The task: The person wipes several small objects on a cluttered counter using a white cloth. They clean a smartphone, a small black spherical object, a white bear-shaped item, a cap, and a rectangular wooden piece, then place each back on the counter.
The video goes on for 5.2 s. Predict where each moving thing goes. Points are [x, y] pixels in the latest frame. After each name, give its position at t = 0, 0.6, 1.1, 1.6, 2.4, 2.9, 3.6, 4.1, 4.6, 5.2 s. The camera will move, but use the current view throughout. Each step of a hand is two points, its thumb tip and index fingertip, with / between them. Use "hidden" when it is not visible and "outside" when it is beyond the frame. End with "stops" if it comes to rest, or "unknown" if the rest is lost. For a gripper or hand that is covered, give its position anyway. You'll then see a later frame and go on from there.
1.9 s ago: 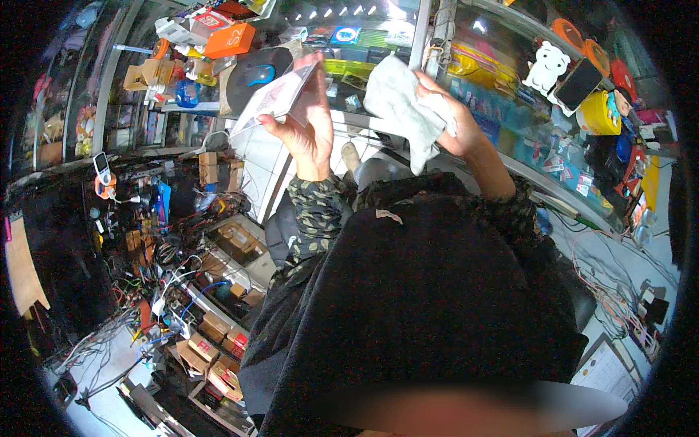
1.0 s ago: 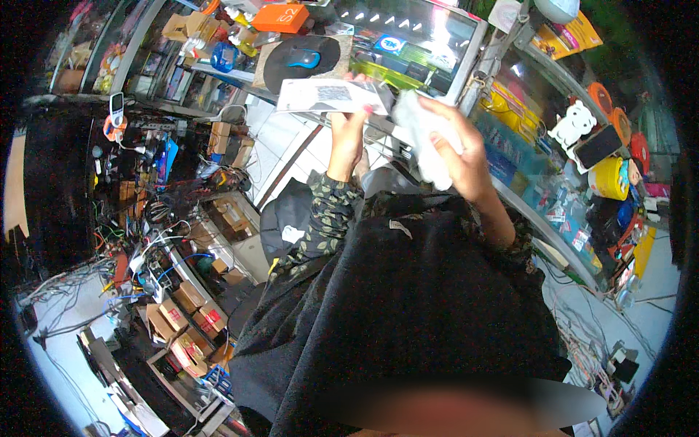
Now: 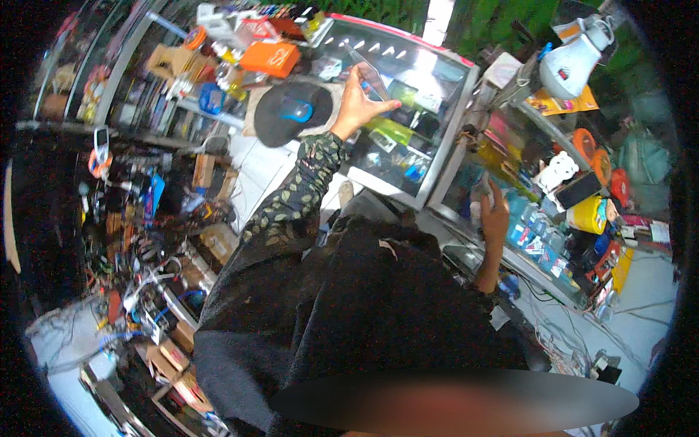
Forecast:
white cloth: [481, 197] [493, 232] [448, 145] [383, 35] [363, 78] [365, 78] [351, 56] [303, 94] [319, 160] [326, 197]
clear acrylic QR sign stand: [369, 74] [451, 59] stops
orange S2 box: [270, 58] [270, 58] [270, 58] [270, 58] [277, 60] [280, 58] [284, 86] [299, 113] [328, 173] [276, 202]
left hand: [399, 106]/[369, 68] [468, 83]/[425, 52] [397, 131]/[377, 99] [273, 189]/[252, 175] [277, 69]/[278, 70] [285, 60]/[288, 63] [286, 99]/[282, 96] [295, 121]/[300, 111] [300, 156]/[318, 146] [240, 210]/[251, 183]
right hand: [484, 196]/[492, 180] [495, 234]/[504, 220] [449, 149]/[454, 122] [383, 41]/[377, 30] [368, 93]/[353, 81] [371, 93]/[355, 79] [350, 62]/[344, 46] [308, 116]/[289, 92] [328, 188]/[308, 172] [344, 208]/[320, 205]

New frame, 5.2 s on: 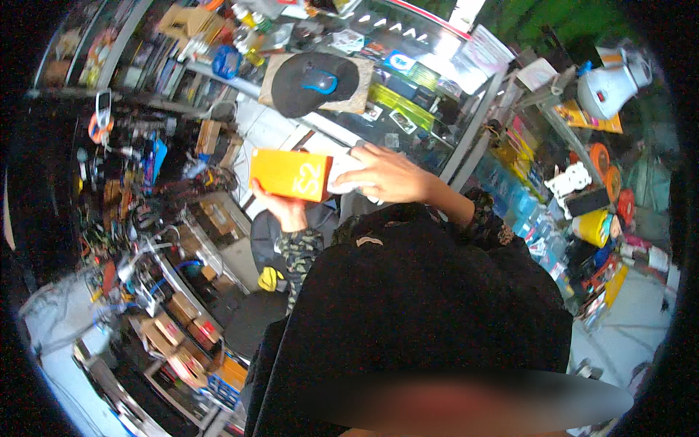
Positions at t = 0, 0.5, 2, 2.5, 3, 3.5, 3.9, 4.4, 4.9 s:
white cloth: [347, 175] [428, 124] [429, 100] [409, 134] [394, 112] [404, 140] [420, 143] stops
orange S2 box: [291, 175] [269, 161] [181, 113] [165, 96] [150, 71] [146, 43] [147, 31] [161, 7] [291, 52]
left hand: [251, 181]/[264, 154] [233, 162]/[244, 143] [158, 115]/[172, 99] [145, 92]/[161, 86] [132, 64]/[149, 58] [126, 34]/[141, 28] [127, 30]/[134, 23] outside [153, 27]/[169, 20]
right hand: [364, 188]/[340, 183] [424, 122]/[419, 102] [417, 109]/[427, 91] [418, 128]/[437, 136] [401, 106]/[424, 113] [411, 137]/[427, 143] [422, 134]/[446, 151] [186, 16]/outside [306, 98]/[330, 94]

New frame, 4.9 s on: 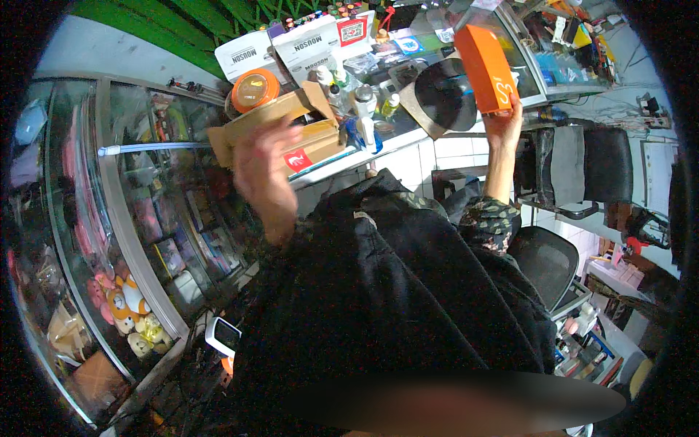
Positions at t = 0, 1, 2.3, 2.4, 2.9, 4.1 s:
orange S2 box: [485, 68] [449, 58] [392, 72] stops
small black rack with bottles: [384, 12] [384, 12] [391, 12] [393, 11] [427, 14] [515, 34]
left hand: [268, 145]/[275, 124] [251, 220]/[252, 213] [298, 229]/[301, 223] [298, 230]/[301, 224] [302, 235]/[305, 227] [308, 232]/[315, 225]
right hand: [514, 94]/[503, 85] [472, 51]/[465, 48] [407, 19]/[414, 22] [408, 18]/[414, 21] [444, 15]/[447, 19] [531, 48]/[533, 50]

